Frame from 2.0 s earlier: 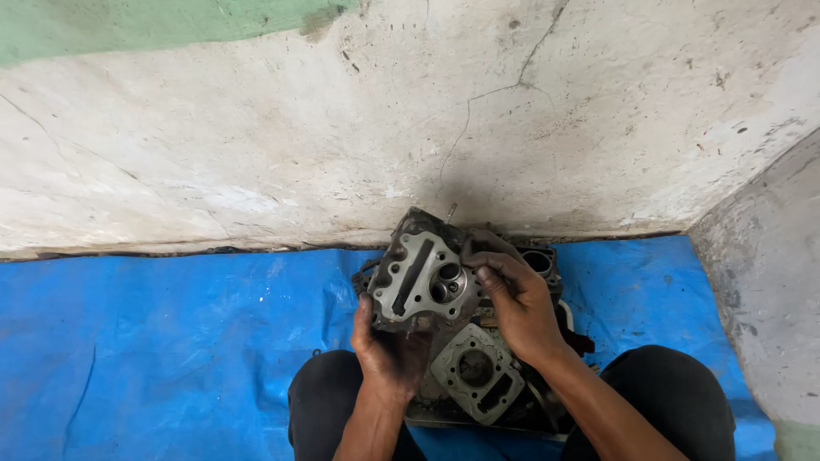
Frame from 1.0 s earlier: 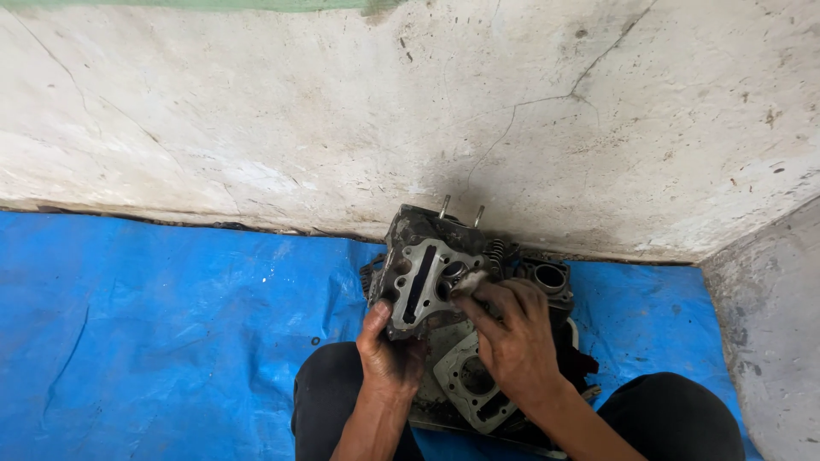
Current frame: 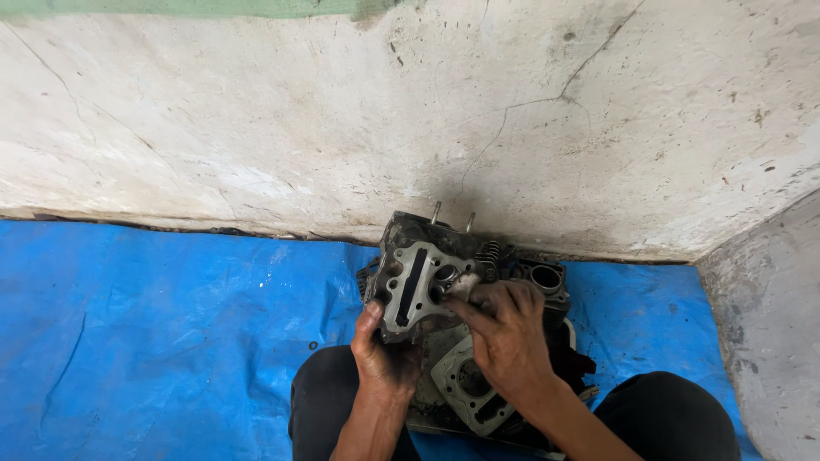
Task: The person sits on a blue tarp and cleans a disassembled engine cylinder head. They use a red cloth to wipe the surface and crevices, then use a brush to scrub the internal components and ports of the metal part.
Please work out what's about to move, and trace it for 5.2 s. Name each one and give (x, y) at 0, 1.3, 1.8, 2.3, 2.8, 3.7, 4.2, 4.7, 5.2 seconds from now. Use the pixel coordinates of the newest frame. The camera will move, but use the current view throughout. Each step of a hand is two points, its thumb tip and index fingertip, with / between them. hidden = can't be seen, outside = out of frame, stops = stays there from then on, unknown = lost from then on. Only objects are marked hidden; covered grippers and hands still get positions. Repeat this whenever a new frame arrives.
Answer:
small folded piece of sandpaper: (463, 286) (458, 288) (459, 288) (465, 283) (469, 281) (462, 289) (467, 286) (478, 277) (501, 264)
right hand: (478, 324)/(450, 304) (476, 316)/(453, 295) (473, 323)/(451, 295) (475, 321)/(454, 299) (480, 324)/(460, 299) (482, 324)/(454, 309) (487, 322)/(455, 309) (498, 315)/(464, 304) (509, 292)/(494, 279)

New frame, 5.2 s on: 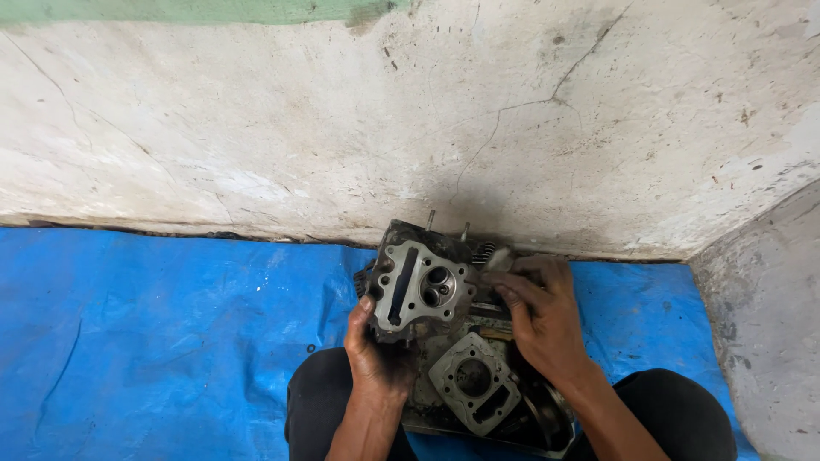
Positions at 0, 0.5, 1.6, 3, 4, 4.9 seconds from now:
small folded piece of sandpaper: (497, 262) (463, 274) (463, 267) (461, 278) (457, 279) (473, 270)
left hand: (365, 299)/(390, 278) (381, 301)/(405, 279) stops
right hand: (505, 290)/(490, 278) (483, 315)/(452, 297) (481, 303)/(457, 290) (480, 321)/(451, 302) (480, 313)/(452, 299) (476, 297)/(468, 290)

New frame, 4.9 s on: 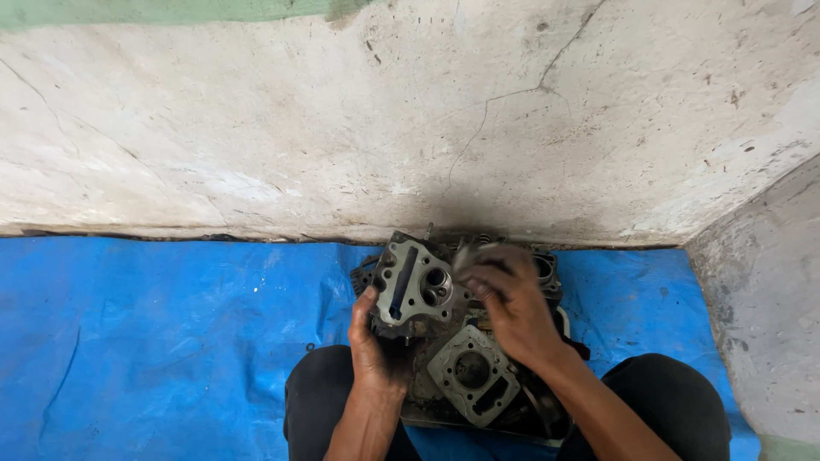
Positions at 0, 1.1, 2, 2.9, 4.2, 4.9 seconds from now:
small folded piece of sandpaper: (465, 260) (451, 278) (467, 265) (470, 329) hidden hidden
dark red cloth: (578, 351) (578, 351) (578, 351) (578, 351) (449, 280) (460, 303)
right hand: (469, 287)/(461, 280) (470, 312)/(447, 301) (490, 300)/(460, 285) (475, 322)/(477, 318) (461, 315)/(455, 299) (470, 299)/(481, 271)

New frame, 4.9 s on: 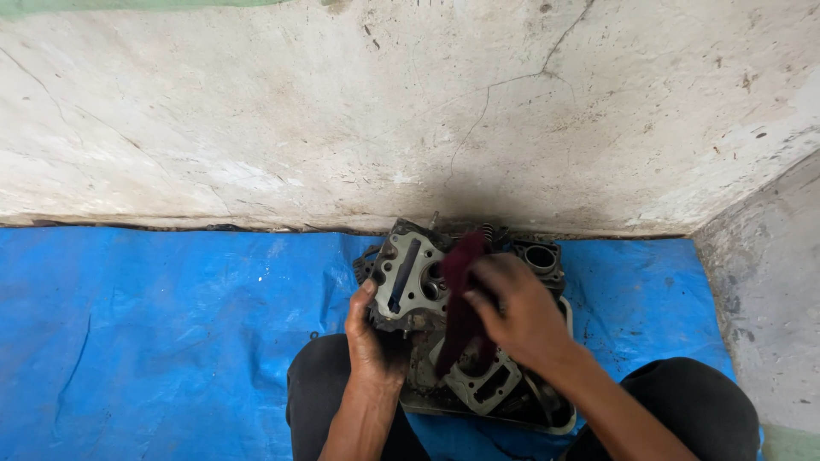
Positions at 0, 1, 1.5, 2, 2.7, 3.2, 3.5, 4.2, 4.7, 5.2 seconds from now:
dark red cloth: (461, 295) (480, 295) (456, 291) (449, 294) (463, 324) (437, 306) (458, 328) (443, 305) (461, 350) (468, 357)
left hand: (368, 284)/(396, 269) (367, 289)/(393, 275) (374, 289)/(398, 272) (382, 292)/(409, 277) (388, 296)/(406, 281) (378, 296)/(400, 279) (388, 298)/(408, 284) (379, 296)/(405, 279) (383, 295)/(406, 281) (402, 302)/(400, 279)
right hand: (473, 291)/(484, 263) (504, 305)/(496, 285) (466, 306)/(460, 283) (447, 326)/(446, 305) (447, 314)/(442, 300) (464, 330)/(438, 306) (450, 316)/(447, 300) (449, 323)/(443, 301) (444, 310)/(447, 294) (440, 310)/(436, 301)

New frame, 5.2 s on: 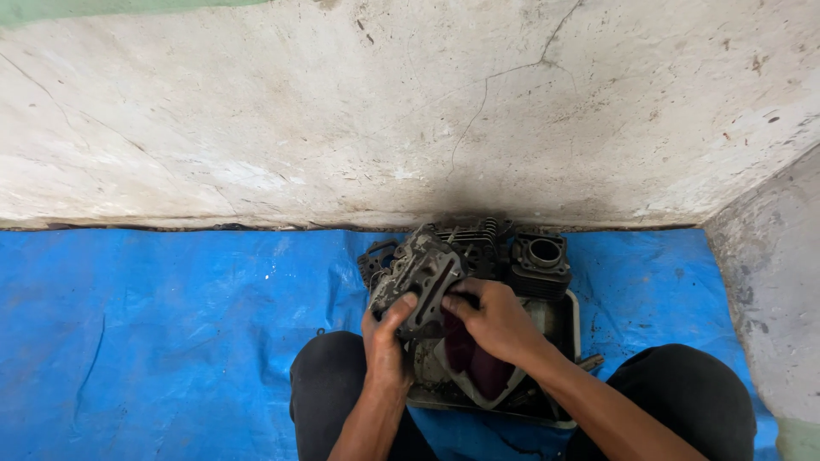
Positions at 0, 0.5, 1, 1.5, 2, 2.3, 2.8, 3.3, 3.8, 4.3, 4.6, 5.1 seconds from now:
dark red cloth: (474, 352) (514, 291) (476, 350) (499, 334) (460, 303) (460, 355) (439, 303) (458, 376) (471, 361) (439, 302) (453, 352) (456, 339)
left hand: (407, 299)/(405, 275) (396, 293)/(402, 272) (397, 295)/(414, 282) (369, 293)/(395, 275) (382, 298)/(407, 281) (389, 298)/(411, 282) (376, 296)/(401, 276) (383, 296)/(405, 281) (392, 297)/(405, 278) (387, 295)/(405, 277) (400, 297)/(413, 281) (388, 294)/(405, 281)
right hand: (445, 305)/(441, 295) (456, 315)/(444, 297) (456, 301)/(454, 297) (493, 278)/(483, 271) (464, 326)/(440, 308) (442, 309)/(448, 289) (459, 331)/(435, 298) (442, 306)/(448, 287) (450, 318)/(446, 310) (458, 321)/(441, 297) (448, 298)/(448, 296) (455, 290)/(451, 292)

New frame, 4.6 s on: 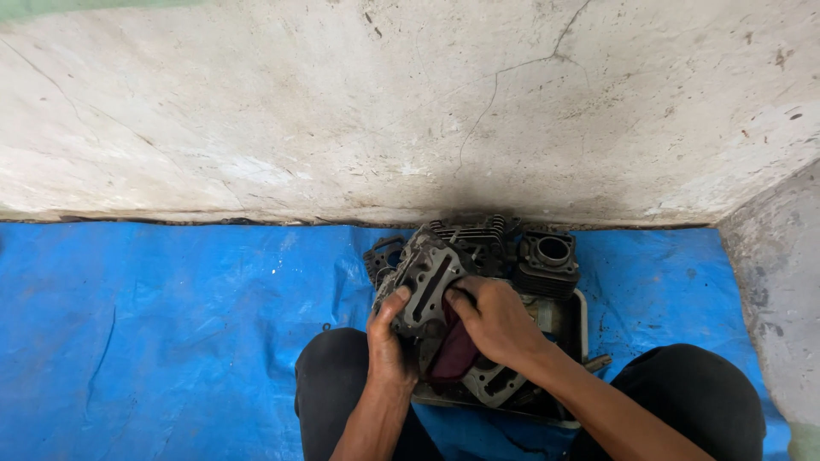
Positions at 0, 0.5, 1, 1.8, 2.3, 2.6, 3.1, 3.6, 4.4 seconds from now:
dark red cloth: (455, 348) (458, 336) (492, 319) (453, 327) (455, 325) (460, 327) (442, 331) (446, 315) (471, 314)
left hand: (402, 293)/(415, 277) (390, 289)/(407, 276) (368, 287)/(398, 271) (389, 288)/(406, 273) (387, 290)/(406, 271) (381, 287)/(402, 270) (387, 291)/(401, 271) (397, 292)/(398, 268) (375, 286)/(397, 269)
right hand: (450, 294)/(450, 292) (458, 287)/(453, 288) (498, 268)/(493, 263) (442, 284)/(458, 273) (443, 291)/(440, 273) (450, 288)/(452, 271) (443, 276)/(445, 275) (450, 296)/(446, 275) (478, 277)/(466, 264)

